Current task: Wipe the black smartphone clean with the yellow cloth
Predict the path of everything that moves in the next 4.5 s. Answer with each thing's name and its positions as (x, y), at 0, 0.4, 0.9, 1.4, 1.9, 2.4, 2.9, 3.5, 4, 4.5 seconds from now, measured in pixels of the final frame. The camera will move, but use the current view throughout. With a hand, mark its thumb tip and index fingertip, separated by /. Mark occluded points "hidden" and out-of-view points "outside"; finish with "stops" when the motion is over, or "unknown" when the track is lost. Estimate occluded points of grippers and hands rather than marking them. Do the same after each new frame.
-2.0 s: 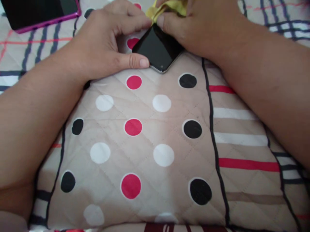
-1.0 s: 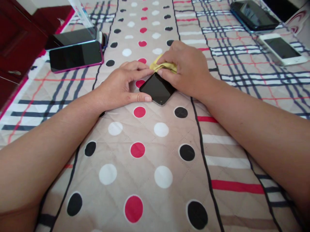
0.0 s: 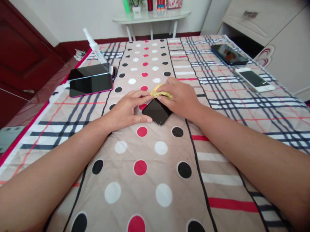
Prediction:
black smartphone with gray back: (160, 108) (160, 108) (168, 95) (166, 100) (165, 103) (166, 102) (169, 94) (165, 103) (168, 100) (166, 101)
yellow cloth: (160, 93) (160, 93) (147, 104) (155, 100) (179, 89) (185, 85) (154, 110) (162, 87) (179, 82) (173, 88)
left hand: (155, 123)/(157, 98) (154, 123)/(157, 98) (154, 124)/(154, 91) (155, 123)/(153, 93) (156, 120)/(153, 94) (159, 123)/(159, 97) (156, 121)/(159, 97) (160, 118)/(157, 91) (156, 115)/(156, 89) (154, 113)/(156, 90)
right hand: (159, 96)/(157, 92) (160, 96)/(156, 93) (154, 107)/(149, 108) (163, 107)/(158, 105) (182, 84)/(177, 84) (189, 80)/(188, 80) (159, 116)/(160, 114) (165, 89)/(160, 90) (184, 83)/(180, 84) (178, 90)/(175, 87)

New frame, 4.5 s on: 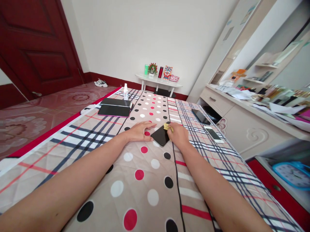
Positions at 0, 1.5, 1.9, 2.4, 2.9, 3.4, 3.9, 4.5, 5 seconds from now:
black smartphone with gray back: (162, 134) (162, 134) (163, 135) (167, 134) (161, 122) (162, 130) (163, 127) (162, 130) (162, 127)
yellow cloth: (167, 127) (168, 124) (156, 128) (176, 125) (178, 125) (173, 125) (157, 131) (161, 117) (151, 132)
left hand: (153, 141)/(157, 125) (157, 144)/(157, 120) (156, 143)/(157, 121) (164, 148)/(167, 133) (158, 128)/(158, 129) (155, 139)/(152, 131) (155, 139)/(153, 129) (156, 138)/(153, 126) (152, 140)/(154, 122)
right hand: (170, 129)/(169, 127) (171, 127)/(168, 125) (161, 132)/(157, 129) (177, 124)/(176, 124) (180, 122)/(179, 122) (175, 124)/(174, 123) (160, 135)/(158, 132) (163, 118)/(161, 118) (153, 136)/(150, 136)

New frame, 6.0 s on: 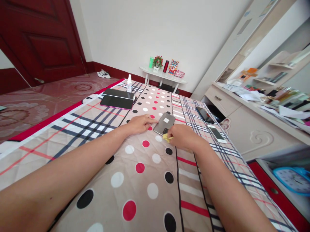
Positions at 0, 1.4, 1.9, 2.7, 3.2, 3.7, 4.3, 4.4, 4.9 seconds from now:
black smartphone with gray back: (165, 124) (163, 122) (158, 122) (161, 119) (158, 121) (161, 126) (163, 126) (163, 126) (164, 124)
yellow cloth: (167, 137) (175, 129) (159, 122) (178, 125) (173, 122) (156, 125) (153, 131) (159, 130) (155, 132)
left hand: (149, 125)/(158, 122) (160, 133)/(161, 118) (156, 130)/(157, 111) (155, 116)/(150, 122) (154, 115)/(149, 121) (153, 124)/(151, 127) unknown
right hand: (174, 139)/(171, 139) (175, 124)/(174, 122) (162, 128)/(157, 125) (178, 119)/(176, 116) (175, 123)/(172, 121) (161, 131)/(153, 128) (160, 137)/(155, 136) (165, 134)/(162, 134) (161, 135)/(159, 136)

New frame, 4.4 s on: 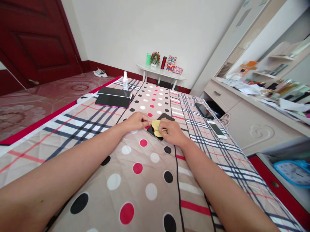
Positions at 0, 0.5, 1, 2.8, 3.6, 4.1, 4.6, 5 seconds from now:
black smartphone with gray back: (161, 124) (163, 122) (163, 130) (160, 116) (193, 104) (209, 112) (208, 109) (206, 109)
yellow cloth: (157, 128) (153, 130) (163, 115) (182, 126) stops
white smartphone: (217, 130) (217, 130) (217, 130) (217, 130) (217, 130) (217, 130) (217, 130) (213, 123)
left hand: (153, 124)/(151, 127) (152, 124)/(153, 126) (151, 126)/(155, 125) (156, 123)/(152, 116) (155, 120)/(152, 113) (155, 121)/(153, 115) (155, 122)/(153, 119) (154, 121)/(153, 119)
right hand: (163, 131)/(161, 132) (160, 133)/(158, 134) (165, 123)/(158, 120) (157, 122)/(162, 115) (198, 111)/(198, 108) (217, 119)/(217, 118) (209, 114)/(212, 115) (205, 124)/(211, 121)

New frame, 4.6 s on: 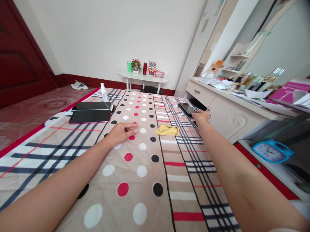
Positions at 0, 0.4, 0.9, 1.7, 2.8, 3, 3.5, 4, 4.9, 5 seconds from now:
yellow cloth: (167, 131) (167, 131) (167, 131) (167, 131) (158, 134) (160, 134) stops
smartphone with magenta case: (90, 116) (90, 116) (90, 116) (90, 116) (90, 116) (90, 116) (90, 117) (91, 118) (95, 121) (98, 121)
left hand: (139, 131)/(138, 127) (138, 131)/(138, 127) (138, 131)/(138, 128) (138, 131)/(139, 128) (133, 126)/(135, 123) (114, 117)/(111, 108) (111, 119)/(100, 109) (112, 120)/(103, 112) (108, 121)/(106, 119) (111, 119)/(107, 119)
right hand: (192, 112)/(195, 113) (190, 122)/(195, 118) (194, 125)/(192, 119) (200, 126)/(199, 120) (153, 138)/(150, 131) (157, 135)/(154, 130) stops

